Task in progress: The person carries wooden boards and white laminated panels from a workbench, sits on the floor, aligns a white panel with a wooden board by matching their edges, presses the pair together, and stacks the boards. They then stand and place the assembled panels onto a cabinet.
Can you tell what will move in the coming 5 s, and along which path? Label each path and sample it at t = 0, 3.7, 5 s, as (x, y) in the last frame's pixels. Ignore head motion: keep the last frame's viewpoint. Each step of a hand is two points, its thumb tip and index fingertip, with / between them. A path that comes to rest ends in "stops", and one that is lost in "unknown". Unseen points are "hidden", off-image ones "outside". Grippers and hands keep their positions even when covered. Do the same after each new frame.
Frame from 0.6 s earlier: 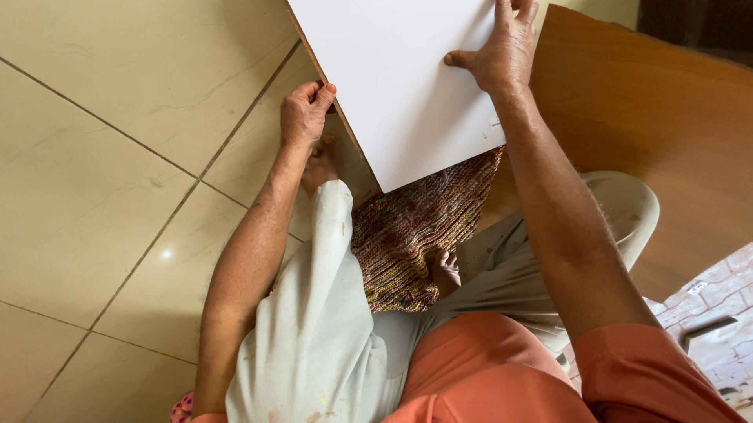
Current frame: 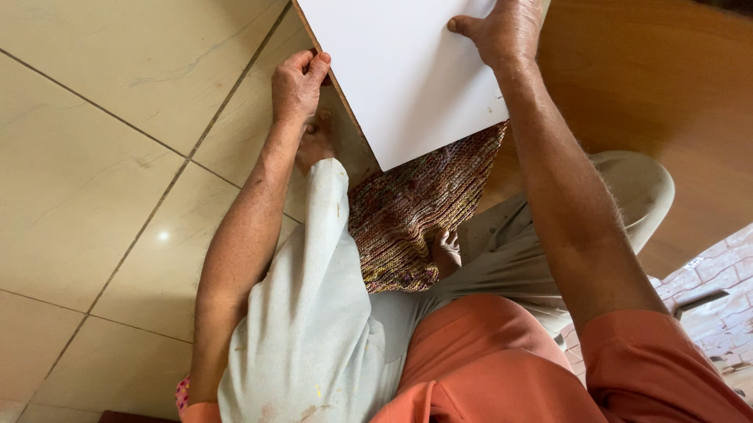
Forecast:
white laminate panel: (406, 59) (393, 57) (192, 22)
left hand: (330, 50)/(326, 63) (361, 137)/(343, 126) (191, 110)/(186, 97)
right hand: (452, 19)/outside (426, 22)/outside (660, 40)/outside

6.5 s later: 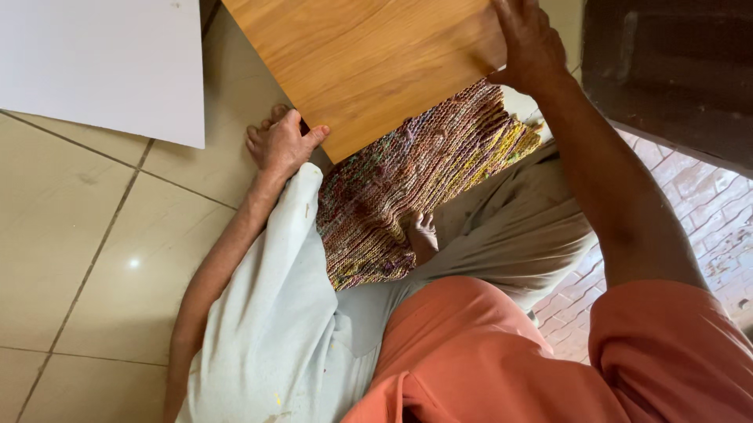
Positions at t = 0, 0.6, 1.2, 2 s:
wood-grain laminate panel: (365, 53) (362, 55) (366, 7) (387, 39)
left hand: (326, 131)/(298, 130) (325, 132)/(299, 138) (326, 128)/(298, 131) (308, 98)/(273, 65)
right hand: (487, 82)/(491, 1) (487, 76)/outside (473, 68)/outside (483, 67)/outside

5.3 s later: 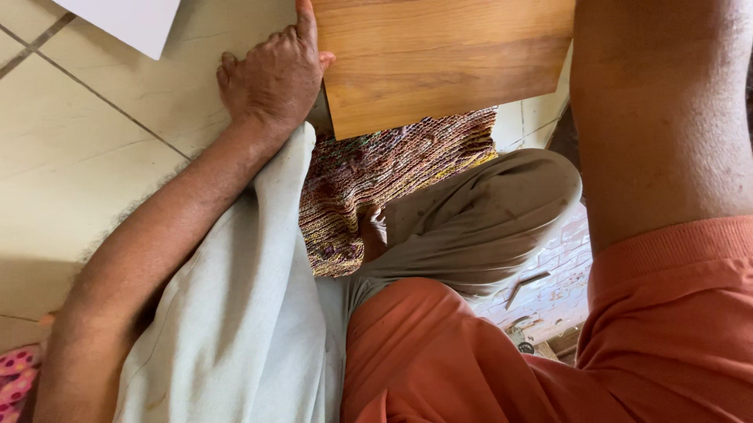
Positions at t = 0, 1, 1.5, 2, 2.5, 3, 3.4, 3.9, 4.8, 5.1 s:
wood-grain laminate panel: (441, 53) outside outside outside outside hidden outside outside outside outside
left hand: (329, 61)/outside (329, 61)/outside (325, 61)/outside (325, 55)/outside (325, 51)/(295, 15) outside outside outside (13, 3)/(8, 19) outside/(83, 10)

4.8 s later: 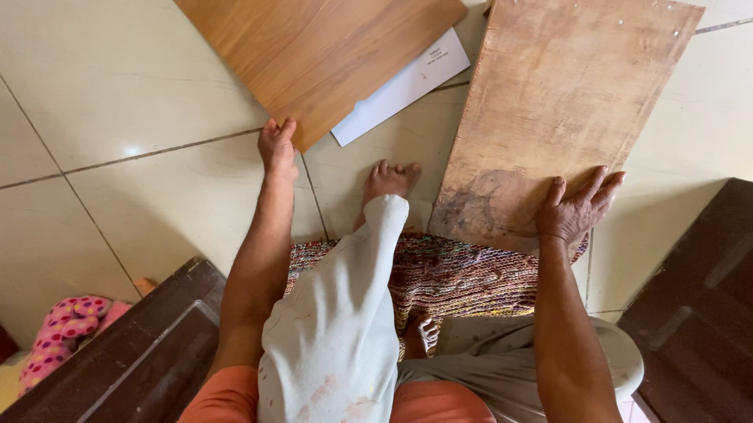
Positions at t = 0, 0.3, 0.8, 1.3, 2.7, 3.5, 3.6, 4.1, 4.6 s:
white laminate panel: (406, 88) (406, 88) (406, 88) (381, 57) (142, 163) stops
wood-grain laminate panel: (324, 41) (309, 38) (305, 39) (330, 31) (91, 205) stops
left hand: (294, 112)/(285, 117) (329, 115)/(321, 124) (334, 100)/(331, 106) (318, 76)/(318, 66) (322, 129)/(316, 118) (455, 147)/(444, 154) (453, 136)/(437, 150) (404, 203)/(389, 203) (415, 178)/(408, 164)
right hand: (558, 179)/(609, 167) (558, 178)/(609, 167) (559, 179)/(610, 169) (564, 176)/(615, 162) (574, 177)/(622, 164) (560, 181)/(610, 171) (560, 181)/(610, 171) (554, 180)/(609, 170) (563, 199)/(599, 201)

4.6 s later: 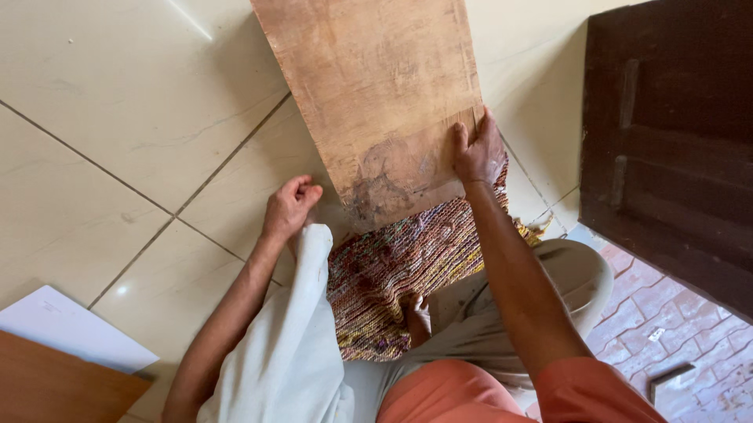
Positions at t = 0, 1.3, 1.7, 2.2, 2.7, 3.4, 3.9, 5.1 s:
left hand: (320, 190)/(310, 181) (325, 272)/(307, 247) outside outside outside outside outside outside
right hand: (457, 125)/(488, 107) (386, 215)/(404, 174) outside outside outside outside outside outside

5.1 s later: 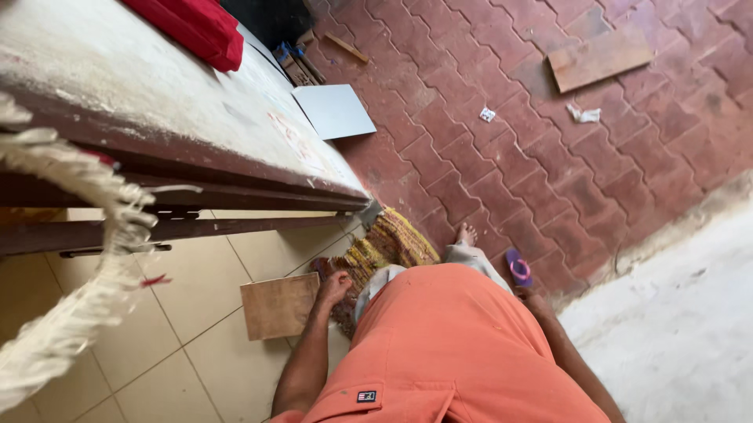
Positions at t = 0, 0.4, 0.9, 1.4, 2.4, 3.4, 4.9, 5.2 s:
left hand: (361, 274)/(354, 264) (408, 211)/(409, 207) (407, 100)/(399, 98) (402, 109)/(397, 114) (367, 49)/(363, 57) (345, 60)/(344, 72) outside outside
right hand: (502, 292)/(508, 276) (569, 153)/(580, 143) (564, 131)/(570, 129) (553, 18)/(554, 20) outside outside outside outside

